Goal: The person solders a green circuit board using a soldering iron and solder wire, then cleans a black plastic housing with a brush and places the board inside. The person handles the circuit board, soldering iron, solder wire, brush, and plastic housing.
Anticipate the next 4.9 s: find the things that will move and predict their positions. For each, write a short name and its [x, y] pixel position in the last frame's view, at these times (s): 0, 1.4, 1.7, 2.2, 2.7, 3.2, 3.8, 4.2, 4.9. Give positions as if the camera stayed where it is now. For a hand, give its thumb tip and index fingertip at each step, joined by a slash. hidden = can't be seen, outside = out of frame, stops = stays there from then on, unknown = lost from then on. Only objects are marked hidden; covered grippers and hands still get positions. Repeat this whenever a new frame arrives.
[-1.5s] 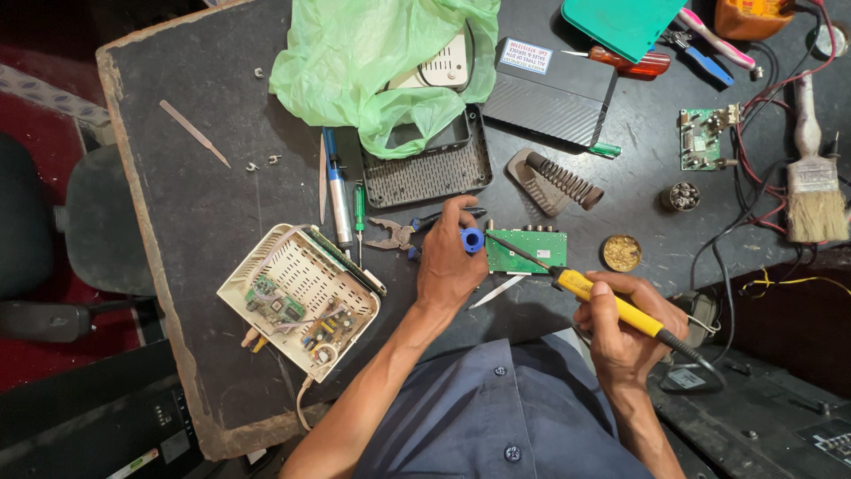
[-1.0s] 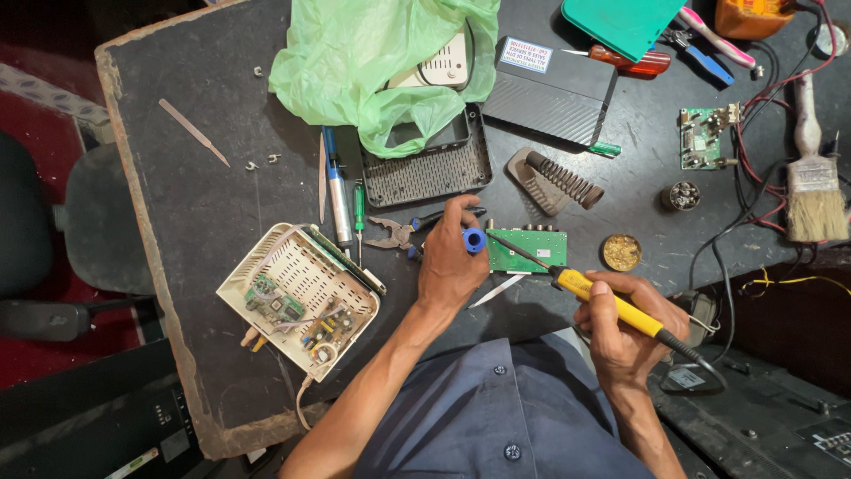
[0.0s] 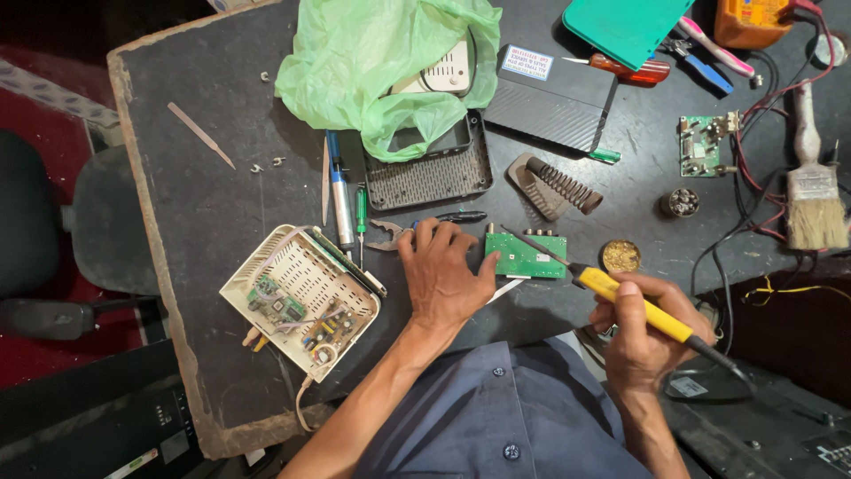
yellow soldering iron: [625, 298] [692, 221] [672, 237] [678, 226] [686, 211] stops
green circuit board with white sticker: [527, 255] [546, 247] [548, 258] [565, 299] [567, 324] [564, 326] [554, 325] [552, 323] [575, 317]
left hand: [496, 258]/[473, 246] [552, 290]/[560, 281] [558, 307]/[570, 294] [565, 276]/[554, 258] [552, 260]/[548, 241] [552, 257]/[553, 241] [544, 255]/[545, 240] [540, 252]/[541, 237] [559, 267]/[554, 243]
right hand: [629, 281]/[618, 277] [627, 267]/[685, 225] [594, 287]/[663, 242] [602, 277]/[674, 218] [618, 258]/[675, 200] [612, 251]/[671, 200] [607, 252]/[673, 199] stops

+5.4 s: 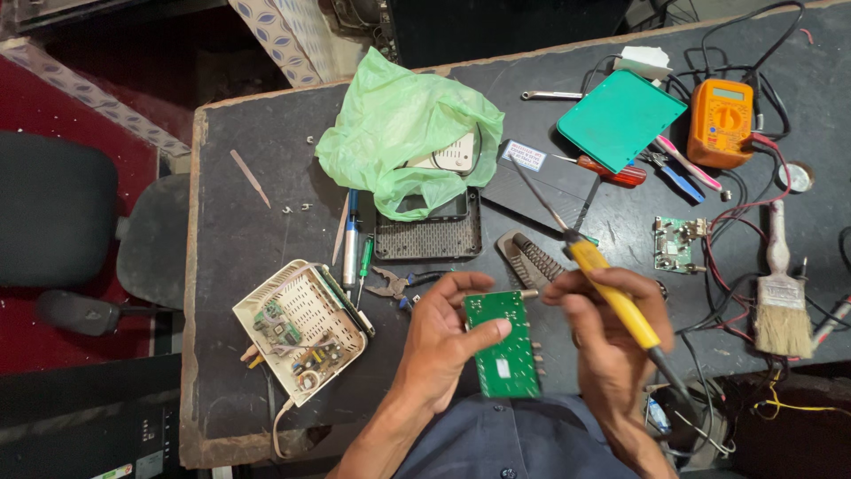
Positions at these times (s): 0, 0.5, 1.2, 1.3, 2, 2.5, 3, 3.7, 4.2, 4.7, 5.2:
yellow soldering iron: [602, 282] [674, 370] [660, 383] [660, 382] [660, 386] [659, 396] stops
green circuit board with white sticker: [503, 345] [468, 319] [477, 324] [477, 324] [478, 325] [481, 325] [481, 325] [479, 324] [478, 324] [475, 322] [472, 318]
left hand: [506, 328]/[492, 282] [477, 295]/[464, 266] [485, 297]/[469, 270] stops
right hand: [576, 299]/[598, 276] [697, 355]/[672, 337] [676, 372]/[650, 347] [674, 375]/[651, 347] [675, 378]/[653, 347] [663, 386]/[647, 362] stops

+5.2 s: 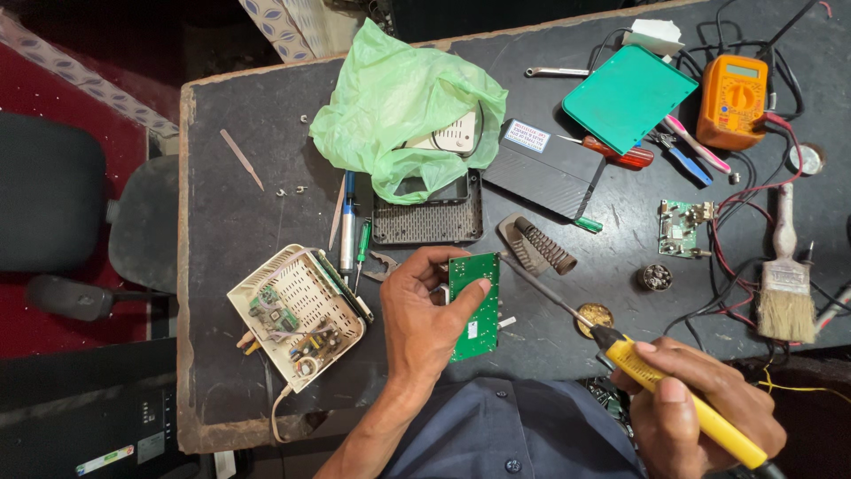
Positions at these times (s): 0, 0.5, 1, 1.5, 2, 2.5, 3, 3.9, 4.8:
yellow soldering iron: [664, 387] [674, 386] [688, 388] [692, 389] [699, 388] [682, 381] [676, 381] [681, 374] [684, 375]
green circuit board with white sticker: [473, 306] [469, 276] [472, 270] [472, 269] [479, 302] stops
left hand: [484, 283]/[472, 260] [480, 279]/[471, 261] [468, 288]/[472, 273] [465, 292]/[472, 276] [483, 281]/[464, 253] stops
right hand: [671, 378]/[656, 349] [688, 381]/[665, 354] [649, 354]/[705, 387] [683, 385]/[704, 389] [675, 360]/[718, 390] [653, 345]/[703, 382] [646, 342]/[698, 380] [660, 341]/[703, 380] [665, 351]/[707, 375]

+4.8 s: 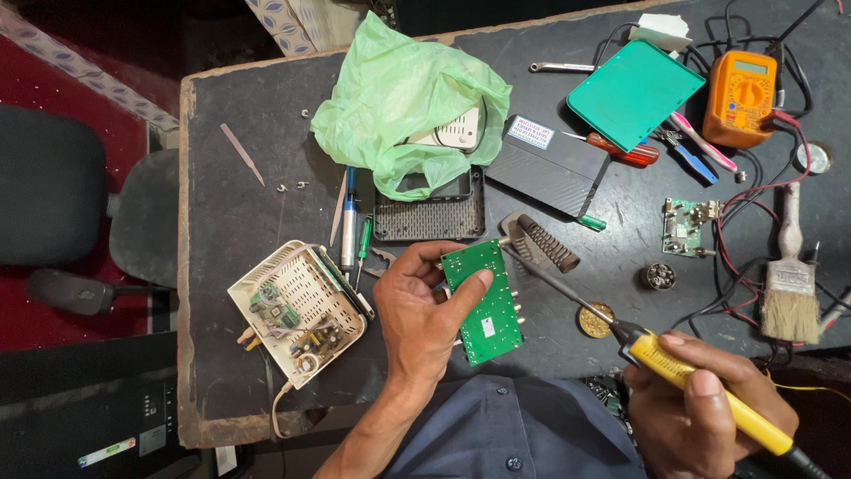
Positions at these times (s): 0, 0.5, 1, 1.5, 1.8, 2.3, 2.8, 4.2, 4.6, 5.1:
yellow soldering iron: [687, 378] [682, 382] [680, 381] [684, 379] [682, 378] [681, 378] [698, 372] [615, 301] [605, 314] [605, 314]
green circuit board with white sticker: [481, 302] [482, 301] [482, 302] [483, 304] [484, 304] [485, 310] [487, 312] [496, 287] [487, 300] [443, 289]
left hand: [484, 277]/[467, 251] [485, 276]/[465, 249] [485, 275]/[468, 249] [485, 276]/[466, 251] [486, 277]/[467, 250] [484, 280]/[467, 250] [485, 280]/[473, 252] [492, 323]/[499, 319] [499, 367]/[506, 363] [455, 353]/[460, 347]
right hand: [668, 353]/[711, 378] [661, 337]/[706, 385] [661, 335]/[705, 380] [665, 343]/[709, 381] [657, 338]/[702, 378] [657, 335]/[705, 380] [683, 335]/[728, 380] [613, 304]/[586, 288] [555, 314]/[535, 289] [520, 323]/[510, 310]

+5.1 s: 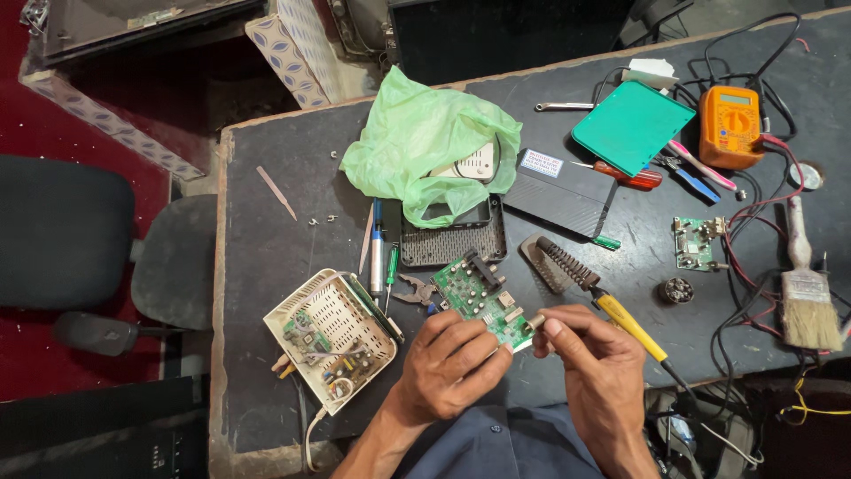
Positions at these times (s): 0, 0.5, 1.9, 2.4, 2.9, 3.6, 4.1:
green circuit board with white sticker: [483, 301] [478, 301] [454, 302] [452, 309] [450, 313] [474, 358] [475, 366]
left hand: [500, 357]/[507, 349] [500, 364]/[503, 358] [476, 368]/[480, 365] [479, 363]/[481, 352] [483, 375]/[489, 355] [471, 337]/[452, 305] [464, 322]/[465, 312]
right hand: [554, 329]/[543, 318] [552, 323]/[538, 316] [532, 318]/[513, 313] [529, 317]/[512, 308] [528, 318]/[509, 311] [530, 317]/[517, 322] [525, 315]/[515, 321]

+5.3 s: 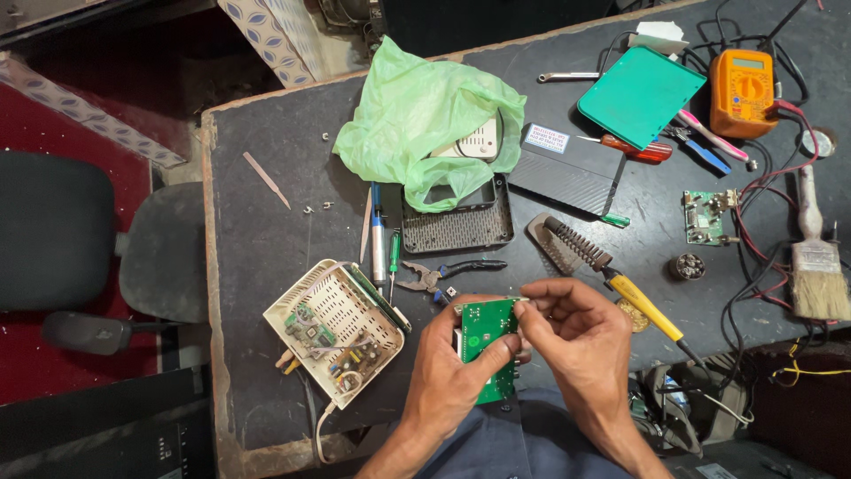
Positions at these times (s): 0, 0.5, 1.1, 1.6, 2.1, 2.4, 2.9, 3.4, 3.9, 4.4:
yellow soldering iron: [641, 302] [641, 302] [641, 302] [641, 302] [641, 302] [641, 302] [722, 339] [774, 406] [781, 404] [821, 411]
green circuit board with white sticker: [488, 347] [497, 325] [497, 331] [496, 332] [485, 335] [432, 289] [540, 296] [553, 288] [535, 287] [535, 287]
blue solder wire spool: [444, 294] [444, 294] [444, 294] [444, 294] [444, 294] [444, 294] [444, 294] [444, 294] [484, 290] [474, 300]
left hand: [514, 339]/[511, 312] [477, 354]/[493, 287] [472, 343]/[482, 284] [475, 343]/[485, 284] [492, 367]/[492, 297] [454, 331]/[425, 258] [536, 335]/[547, 270] [546, 326]/[562, 262] [488, 314]/[486, 287] [469, 308]/[465, 284]
right hand: [522, 310]/[526, 291] [514, 346]/[514, 283] [514, 354]/[510, 283] [512, 358]/[510, 285] [516, 346]/[514, 293] [628, 310]/[607, 303] [731, 331]/[714, 324] [774, 389]/[755, 389] [774, 389]/[756, 388] [814, 396]/[792, 390]

